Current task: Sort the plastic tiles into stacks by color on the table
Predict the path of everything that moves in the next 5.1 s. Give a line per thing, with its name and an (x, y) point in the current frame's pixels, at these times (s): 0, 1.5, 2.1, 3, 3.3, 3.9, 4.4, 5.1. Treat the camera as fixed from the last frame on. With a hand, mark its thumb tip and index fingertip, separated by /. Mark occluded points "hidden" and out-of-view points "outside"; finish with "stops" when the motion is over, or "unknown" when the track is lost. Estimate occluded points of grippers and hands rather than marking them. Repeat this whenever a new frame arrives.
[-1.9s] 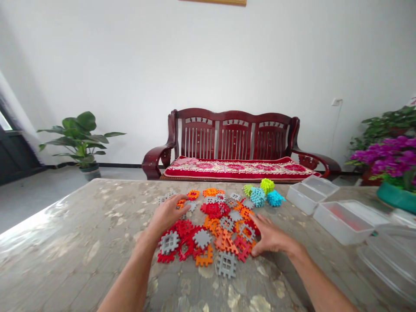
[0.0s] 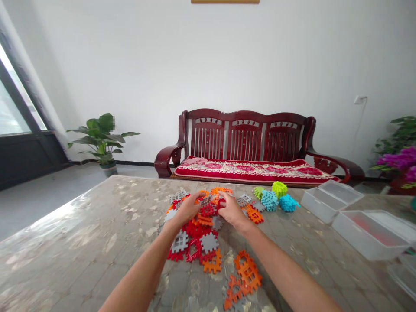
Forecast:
pile of red, orange and gray tiles: (203, 224) (205, 218) stops
orange window tile: (248, 268) (248, 268) (250, 270) (244, 235) stops
left hand: (200, 204)/(207, 196) (210, 208)/(211, 197) (252, 287)/(252, 265) (225, 239)/(232, 235) (219, 214)/(222, 206) (225, 241)/(230, 222) (173, 205)/(171, 197) (163, 208)/(165, 207)
right hand: (220, 212)/(214, 193) (227, 213)/(225, 190) (247, 214)/(243, 210) (251, 214)/(250, 206) (253, 212)/(249, 207) (251, 214)/(247, 212) (257, 210)/(251, 209) (255, 208)/(251, 210)

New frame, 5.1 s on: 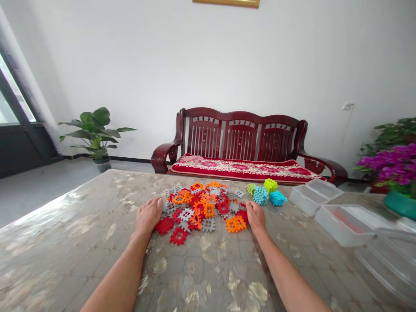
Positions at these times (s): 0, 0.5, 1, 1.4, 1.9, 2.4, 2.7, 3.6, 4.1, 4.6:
right hand: (247, 202)/(243, 204) (248, 203)/(243, 203) (247, 203)/(243, 204) (247, 203)/(243, 204) (247, 203)/(243, 205) (246, 204)/(243, 204) (244, 207)/(241, 207) (233, 198)/(230, 196) (225, 185)/(222, 184) (215, 188)/(215, 182)

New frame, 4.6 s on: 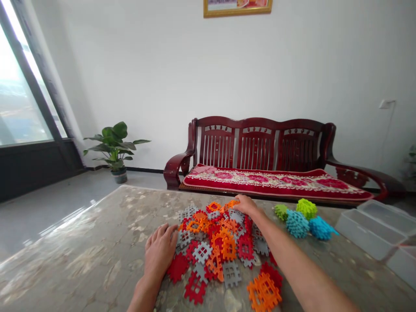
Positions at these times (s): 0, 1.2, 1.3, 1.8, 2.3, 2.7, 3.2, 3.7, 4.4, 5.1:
orange square tile: (233, 205) (267, 215) (267, 214) (270, 219) stops
light blue tile ball: (297, 224) (297, 224) (297, 224) (297, 224) (297, 224) (295, 220) (291, 216) (288, 213) (289, 215) (290, 217)
right hand: (235, 208)/(234, 200) (274, 224)/(265, 220) (274, 223)/(266, 220) (290, 237)/(281, 229) (295, 235)/(308, 224) (293, 230)/(311, 219) (290, 224)/(305, 214) (288, 221)/(302, 211) (288, 225)/(303, 214) (314, 235)/(340, 234)

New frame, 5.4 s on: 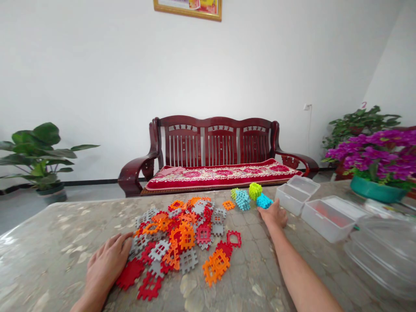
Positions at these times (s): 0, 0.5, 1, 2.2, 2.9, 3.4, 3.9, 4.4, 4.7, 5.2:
orange square tile: (229, 205) (229, 205) (229, 205) (232, 211) (257, 211) stops
orange square tile: hidden hidden hidden hidden hidden (194, 202) (194, 202) (201, 201) (211, 202) (237, 215)
left hand: (129, 238)/(132, 234) (128, 238)/(132, 234) (134, 239)/(138, 229) (133, 229)/(138, 226) (137, 229)/(140, 227) (139, 230)/(144, 228) stops
right hand: (260, 207)/(276, 201) (263, 204)/(276, 201) (272, 212)/(277, 203) (240, 221)/(227, 216) (265, 221)/(253, 212) (237, 217)/(229, 213) (199, 197)/(201, 195) (205, 203)/(204, 202) (217, 201)/(215, 199) (240, 222)/(236, 211)

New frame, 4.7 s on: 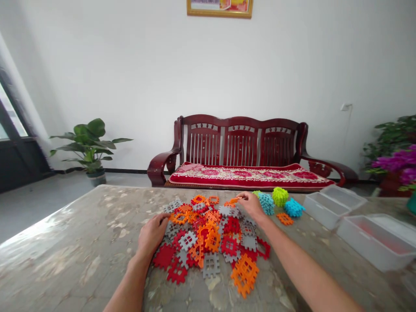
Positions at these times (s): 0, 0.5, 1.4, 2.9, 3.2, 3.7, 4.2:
orange square tile: (233, 201) (260, 218) (260, 218) (287, 219) stops
orange window tile: (246, 270) (246, 270) (246, 270) (246, 270) (245, 274) (242, 265) (252, 227)
right hand: (239, 201)/(236, 199) (263, 226)/(258, 214) (259, 221)/(261, 217) (249, 250)/(247, 241) (250, 304)/(232, 273) (241, 266)/(233, 264) (253, 219)/(250, 214)

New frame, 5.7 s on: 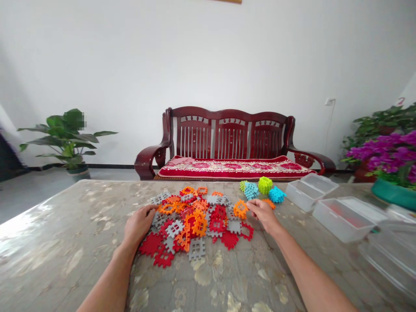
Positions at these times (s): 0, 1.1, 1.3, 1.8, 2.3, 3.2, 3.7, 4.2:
orange window tile: hidden (238, 214) (238, 214) (238, 214) (238, 214) (239, 213) (259, 202) (268, 202)
orange window tile: (240, 210) (269, 202) stops
right hand: (246, 203)/(248, 205) (276, 201)/(276, 202) (276, 202)/(274, 204) (272, 201)/(273, 202) (267, 204)/(273, 198) (242, 219)/(240, 204) (257, 207)/(259, 197) (267, 203)/(273, 198)

